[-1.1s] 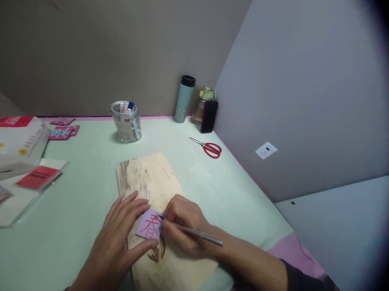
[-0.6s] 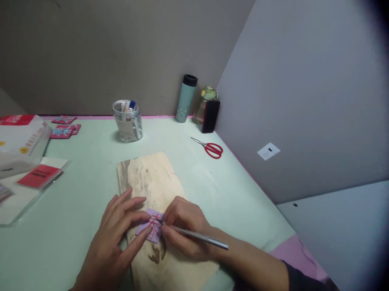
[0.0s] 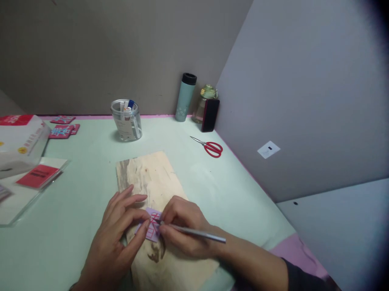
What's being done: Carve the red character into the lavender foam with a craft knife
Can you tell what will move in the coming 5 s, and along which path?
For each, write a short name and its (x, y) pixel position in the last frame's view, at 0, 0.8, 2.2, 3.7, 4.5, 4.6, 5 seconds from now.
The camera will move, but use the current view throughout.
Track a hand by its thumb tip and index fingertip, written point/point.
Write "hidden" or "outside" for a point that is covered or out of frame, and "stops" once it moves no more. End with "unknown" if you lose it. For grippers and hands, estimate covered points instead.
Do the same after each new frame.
silver craft knife: (191, 231) (185, 200) (185, 220) (184, 226) stops
left hand: (143, 220)/(146, 220) (158, 228)/(145, 198) (152, 229)/(152, 206) (153, 229)/(149, 212) stops
right hand: (162, 225)/(170, 229) (164, 210)/(167, 210) (166, 222)/(167, 228) (167, 224)/(172, 231) stops

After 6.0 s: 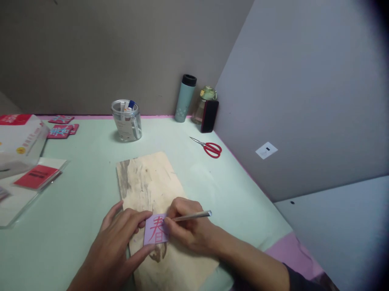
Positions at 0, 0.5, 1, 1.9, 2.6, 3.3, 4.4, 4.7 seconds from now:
silver craft knife: (187, 217) (190, 223) (192, 234) (191, 223) (191, 243) (193, 226) (190, 219) (191, 215)
right hand: (166, 220)/(175, 226) (168, 221)/(176, 227) (168, 229)/(176, 236) (170, 222)/(178, 228) (167, 232)/(176, 240) (170, 225)/(179, 229) (168, 222)/(177, 227) (170, 220)/(178, 222)

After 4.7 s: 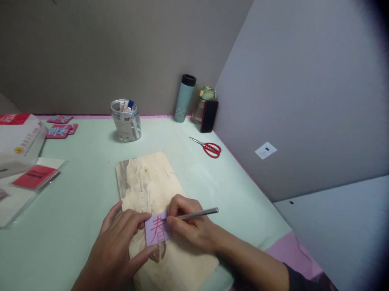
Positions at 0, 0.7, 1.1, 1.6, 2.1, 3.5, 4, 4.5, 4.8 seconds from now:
silver craft knife: (190, 215) (189, 214) (189, 214) (189, 213) (188, 211) (186, 210) (185, 210) (197, 209) (179, 221)
left hand: (156, 244)/(149, 221) (156, 244)/(149, 221) (156, 244)/(149, 221) (156, 242)/(149, 216) (153, 226)/(159, 220) (157, 220)/(157, 225) (158, 216)/(156, 225) stops
right hand: (169, 221)/(177, 223) (170, 220)/(177, 222) (168, 220)/(176, 221) (168, 220)/(175, 222) (169, 219)/(177, 221) (167, 219)/(174, 220) (166, 219)/(174, 219) (174, 201)/(169, 198) (160, 246)/(158, 211)

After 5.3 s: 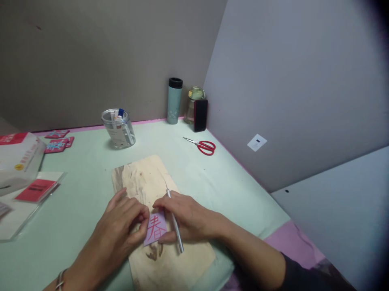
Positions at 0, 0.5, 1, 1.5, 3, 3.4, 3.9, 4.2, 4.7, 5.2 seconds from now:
lavender foam square with red character: (156, 228) (154, 226) (167, 195) (168, 193) (154, 220) (155, 218) stops
silver craft knife: (174, 218) (176, 221) (196, 194) (197, 194) (174, 219) (193, 197) (185, 194) (183, 197) (185, 194) (184, 193)
left hand: (146, 217)/(145, 223) (137, 204)/(136, 205) (140, 208)/(131, 182) (138, 194)/(131, 165) (145, 230)/(140, 198) (152, 228)/(152, 208) (152, 227)/(150, 206) stops
right hand: (158, 245)/(153, 210) (157, 244)/(153, 210) (169, 207)/(175, 179) (170, 204)/(175, 179) (156, 232)/(154, 207) (186, 190)/(162, 194) (163, 201)/(169, 200) (162, 203)/(172, 200) (164, 198)/(165, 199) (162, 198)/(169, 198)

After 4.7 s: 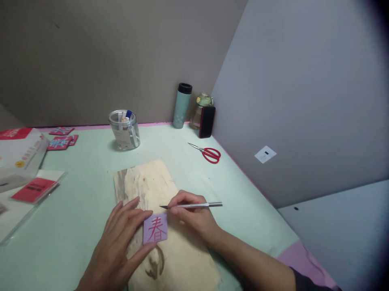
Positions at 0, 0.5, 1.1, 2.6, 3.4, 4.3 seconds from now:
left hand: (152, 240)/(151, 216) (153, 238)/(151, 215) (150, 239)/(149, 213) (149, 238)/(149, 212) (150, 232)/(153, 207) (151, 235)/(152, 213)
right hand: (169, 210)/(170, 210) (168, 210)/(174, 209) (171, 204)/(175, 203) (166, 213)/(172, 211) (165, 212)/(173, 213) (165, 218)/(171, 221)

